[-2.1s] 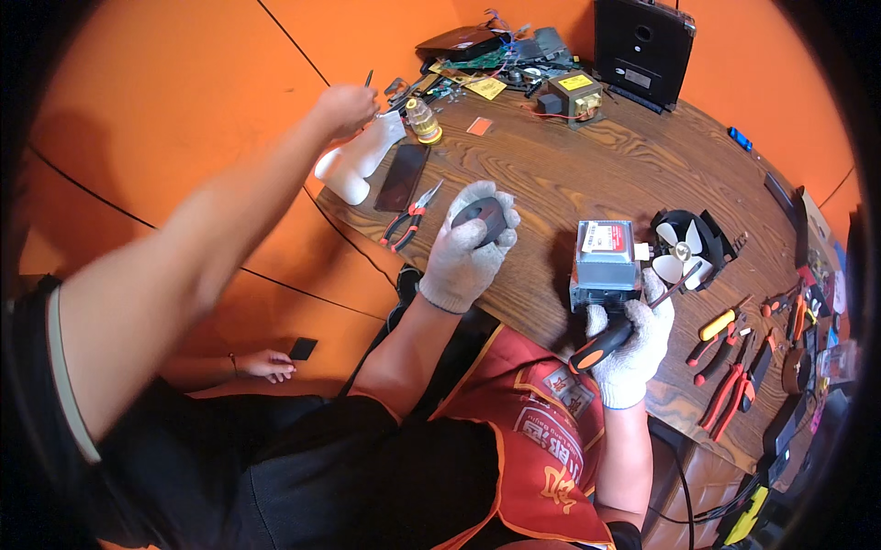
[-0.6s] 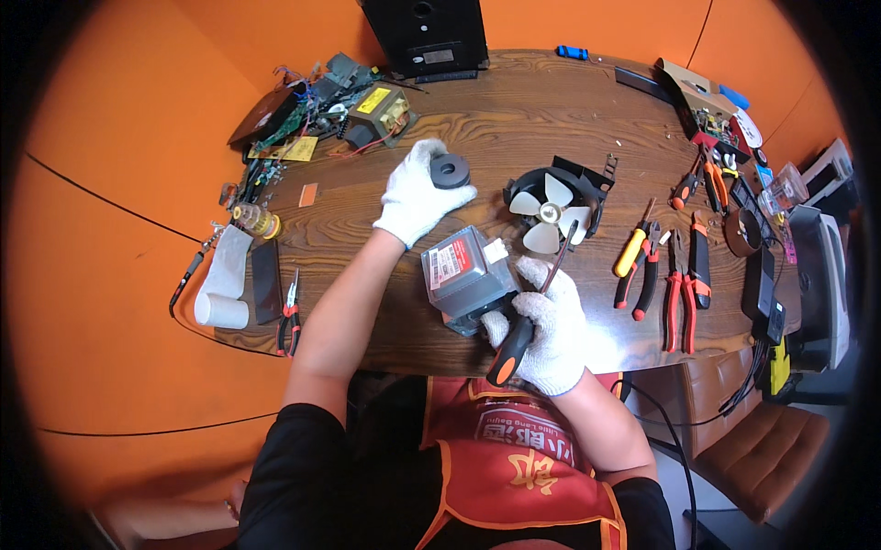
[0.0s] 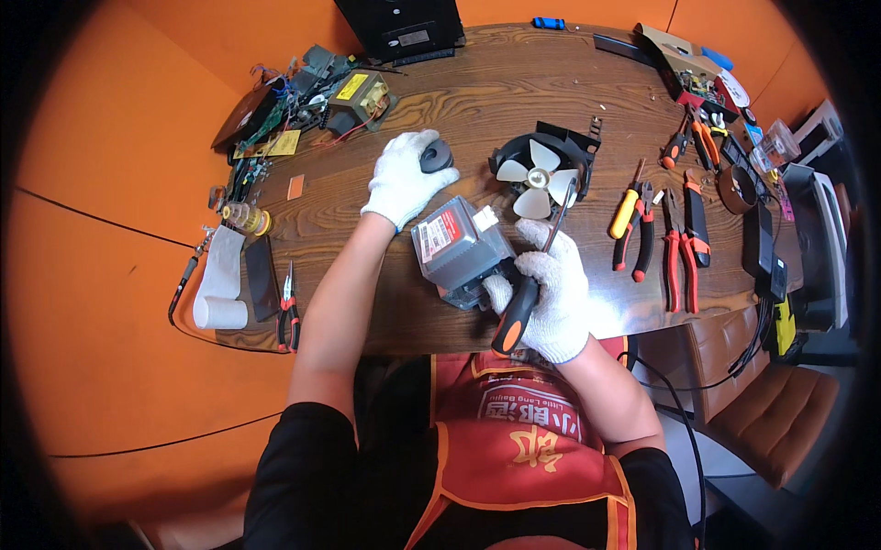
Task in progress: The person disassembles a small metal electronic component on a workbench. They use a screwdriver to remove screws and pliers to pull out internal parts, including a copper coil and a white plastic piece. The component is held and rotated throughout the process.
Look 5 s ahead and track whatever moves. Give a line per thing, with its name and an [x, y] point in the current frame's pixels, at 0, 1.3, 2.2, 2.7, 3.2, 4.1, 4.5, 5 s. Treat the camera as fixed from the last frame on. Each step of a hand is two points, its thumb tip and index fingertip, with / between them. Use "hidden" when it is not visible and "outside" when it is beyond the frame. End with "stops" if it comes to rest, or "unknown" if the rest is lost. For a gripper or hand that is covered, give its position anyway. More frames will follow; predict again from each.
boxy metal magnetron: [460, 250] [461, 250] [483, 257] [533, 277] [525, 280] [524, 291] [541, 295] [543, 296]
black and orange screwdriver: [527, 291] [606, 380] [674, 223] [697, 332] [672, 312] [700, 332] [693, 367] [688, 374]
left hand: [453, 174]/[432, 138] [473, 267]/[437, 204] [501, 281]/[468, 217] [532, 298]/[512, 245] [533, 300]/[510, 249] [534, 308]/[517, 264] [531, 325]/[544, 330] [531, 325]/[544, 332]
right hand: [489, 282]/[515, 264] [576, 385]/[576, 360] [650, 231]/[655, 199] [808, 359]/[722, 341] [775, 307]/[687, 313] [791, 363]/[732, 353] [778, 437]/[739, 419] [755, 450]/[720, 420]

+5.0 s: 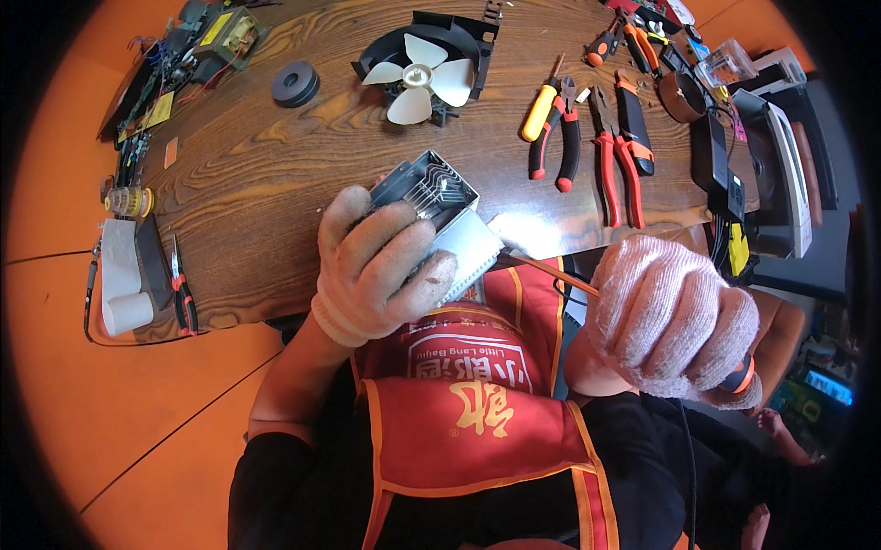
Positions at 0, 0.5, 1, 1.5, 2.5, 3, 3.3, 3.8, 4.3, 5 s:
boxy metal magnetron: [440, 220] [442, 229] [451, 235] [446, 236] [452, 232] [448, 227] [448, 227] [441, 204] [434, 206] [470, 205]
black and orange screwdriver: [647, 316] [636, 323] [613, 329] [603, 332] [628, 269] [563, 358] [595, 335] [543, 402] [602, 235] [552, 234]
left hand: [433, 257]/[445, 265] [439, 263]/[450, 265] [451, 293]/[436, 269] [433, 264]/[414, 185] [463, 264]/[424, 183] [445, 253]/[420, 181] [453, 254]/[418, 180] [451, 239]/[420, 165] [422, 248]/[394, 149] [419, 252]/[399, 201]
right hand: [744, 424]/[696, 381] [733, 425]/[678, 376] [695, 414]/[633, 369] [657, 427]/[609, 384] [791, 290]/[660, 283] [581, 423]/[572, 396] [686, 418]/[598, 353] [591, 465]/[526, 362] [569, 241]/[581, 205] [484, 252]/[538, 150]

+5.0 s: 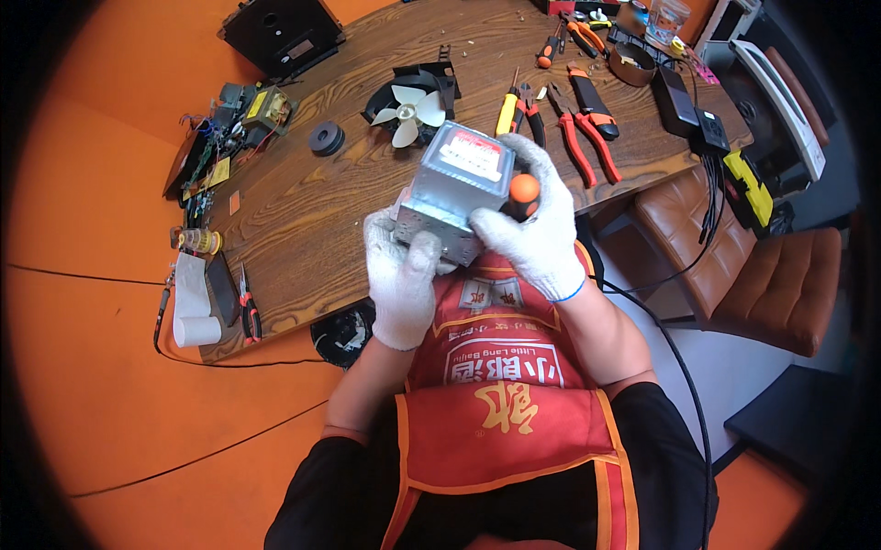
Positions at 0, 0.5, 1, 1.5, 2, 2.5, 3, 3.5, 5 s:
boxy metal magnetron: [454, 190] [438, 211] [418, 208] [409, 206] [369, 238] [369, 256] [368, 245] [402, 215] [482, 195]
black and orange screwdriver: [522, 195] [510, 178] [580, 191] [616, 221] [575, 221] [515, 208] [482, 179] [484, 190] [484, 190]
left hand: [421, 229]/[409, 203] [392, 220]/[428, 189] [331, 217]/[420, 177] [332, 222]/[421, 187] [363, 229]/[419, 203] [366, 233]/[415, 220] [358, 235]/[412, 209] [377, 234]/[430, 204] [463, 262]/[379, 179]
right hand: [467, 217]/[498, 139] [466, 192]/[479, 162] [561, 180]/[544, 165] [709, 188]/[651, 149] [654, 224]/[657, 160] [500, 232]/[515, 206] [474, 250]/[472, 219] [469, 260]/[477, 189] [562, 165]/[472, 159]

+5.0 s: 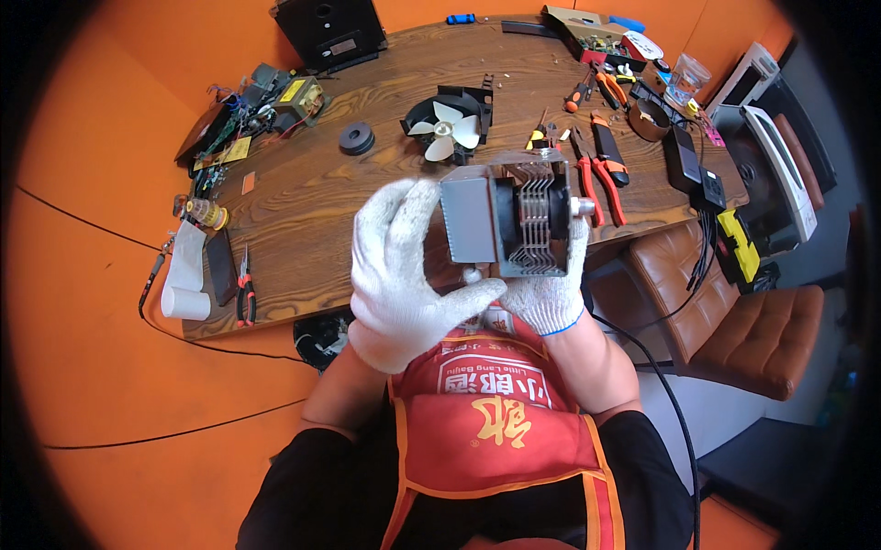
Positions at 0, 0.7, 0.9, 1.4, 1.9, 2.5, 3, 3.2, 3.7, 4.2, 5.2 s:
boxy metal magnetron: [509, 216] [500, 200] [501, 201] [497, 204] [371, 211] [388, 223] [382, 222] [386, 223] [396, 220] [400, 218] [407, 215]
black and orange screwdriver: [503, 214] [503, 214] [503, 214] [503, 214] [503, 214] [503, 214] [497, 208] [506, 218] [511, 231] [507, 252] [524, 242]
left hand: [480, 275]/[431, 182] [465, 246]/[436, 155] [461, 245]/[432, 160] [474, 249]/[431, 163] [357, 218]/[325, 166] [390, 240]/[353, 184] [377, 242]/[340, 186] [377, 244]/[345, 182] [399, 240]/[357, 197] [408, 240]/[367, 194] [424, 246]/[380, 184]
right hand: [579, 202]/[502, 182] [550, 199]/[457, 203] [551, 201]/[454, 209] [544, 203]/[456, 203] [420, 382]/[419, 369] [435, 310]/[465, 295] [500, 241]/[518, 212] [511, 248]/[524, 224] [524, 263]/[523, 235] [524, 278]/[513, 232] [568, 268]/[534, 220]

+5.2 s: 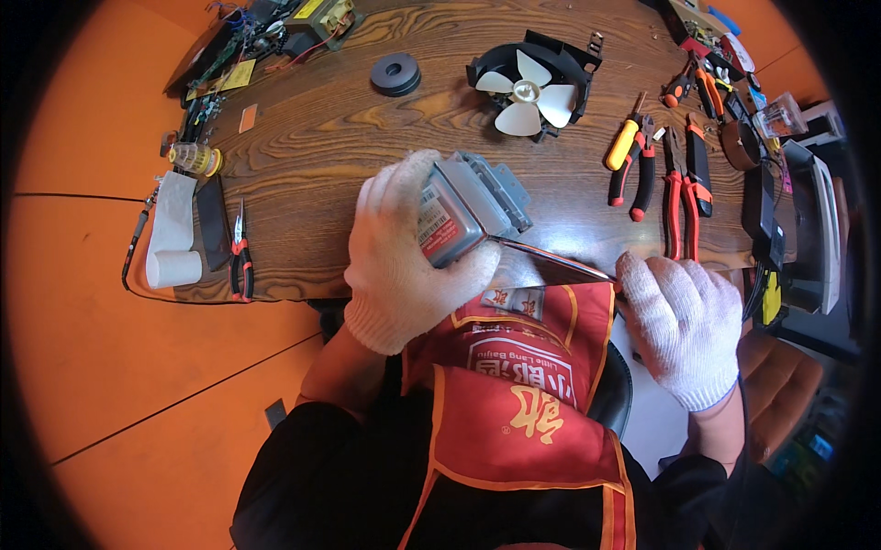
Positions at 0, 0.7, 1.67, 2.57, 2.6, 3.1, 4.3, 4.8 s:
boxy metal magnetron: [465, 203] [472, 207] [466, 211] [453, 210] [454, 210] [462, 205] [480, 212] [482, 216]
black and orange screwdriver: [606, 279] [618, 297] [595, 310] [587, 195] stops
red and black diagonal cutting pliers: [637, 165] [637, 165] [637, 165] [661, 144] [662, 144] [646, 202] [571, 249] [578, 260]
left hand: [479, 245]/[433, 157] [487, 243]/[443, 159] [471, 248]/[432, 161] [447, 245]/[407, 159] [449, 246]/[410, 160] [460, 243]/[426, 154] [490, 240]/[458, 159] [491, 247]/[461, 159]
right hand: [637, 313]/[627, 260] [642, 337]/[636, 280] [602, 335]/[590, 318] [598, 172]/[645, 136] [601, 168]/[646, 137] [622, 244]/[604, 211] [612, 275]/[607, 211] [623, 285]/[618, 220]

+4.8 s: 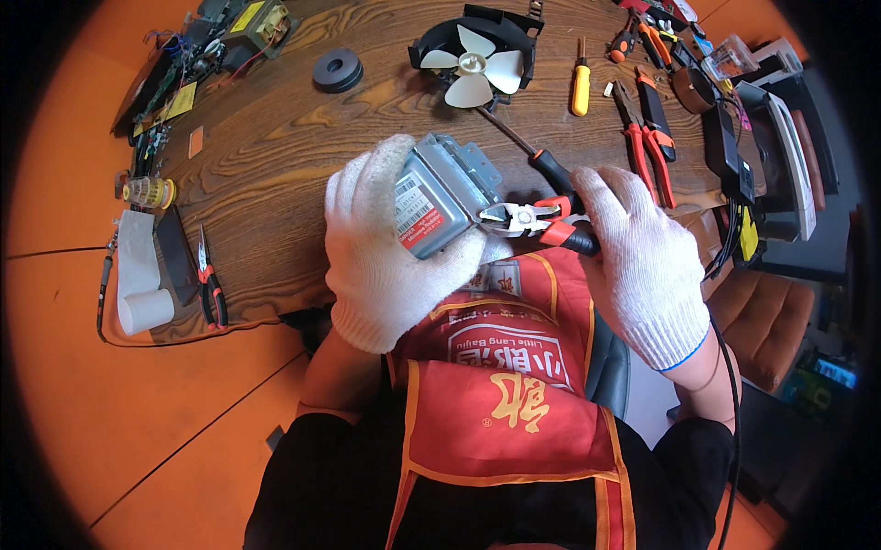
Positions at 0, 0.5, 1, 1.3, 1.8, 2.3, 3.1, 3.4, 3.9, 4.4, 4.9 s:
boxy metal magnetron: [440, 195] [451, 199] [455, 203] [461, 204] [460, 201] [469, 204] [499, 167] [505, 168] [517, 188] [517, 198] [492, 192]
red and black diagonal cutting pliers: [548, 224] [553, 230] [561, 236] [565, 232] [565, 227] [573, 210] [602, 170] [603, 180] [601, 187] [609, 206] [591, 218]
left hand: [456, 228]/[409, 140] [462, 229]/[422, 143] [465, 229]/[430, 146] [466, 226]/[435, 149] [468, 234]/[422, 141] [494, 226]/[438, 149] [524, 184]/[471, 116] [527, 181]/[496, 121] [538, 207]/[533, 159] [532, 223]/[541, 176] [493, 236]/[505, 151]
right hand: [599, 243]/[582, 177] [609, 240]/[594, 176] [611, 248]/[597, 184] [619, 245]/[601, 184] [600, 232]/[603, 185] [613, 225]/[616, 183] [647, 186]/[647, 144] [651, 170]/[659, 143] [629, 193]/[630, 157] [632, 210]/[631, 189] [598, 233]/[590, 203]

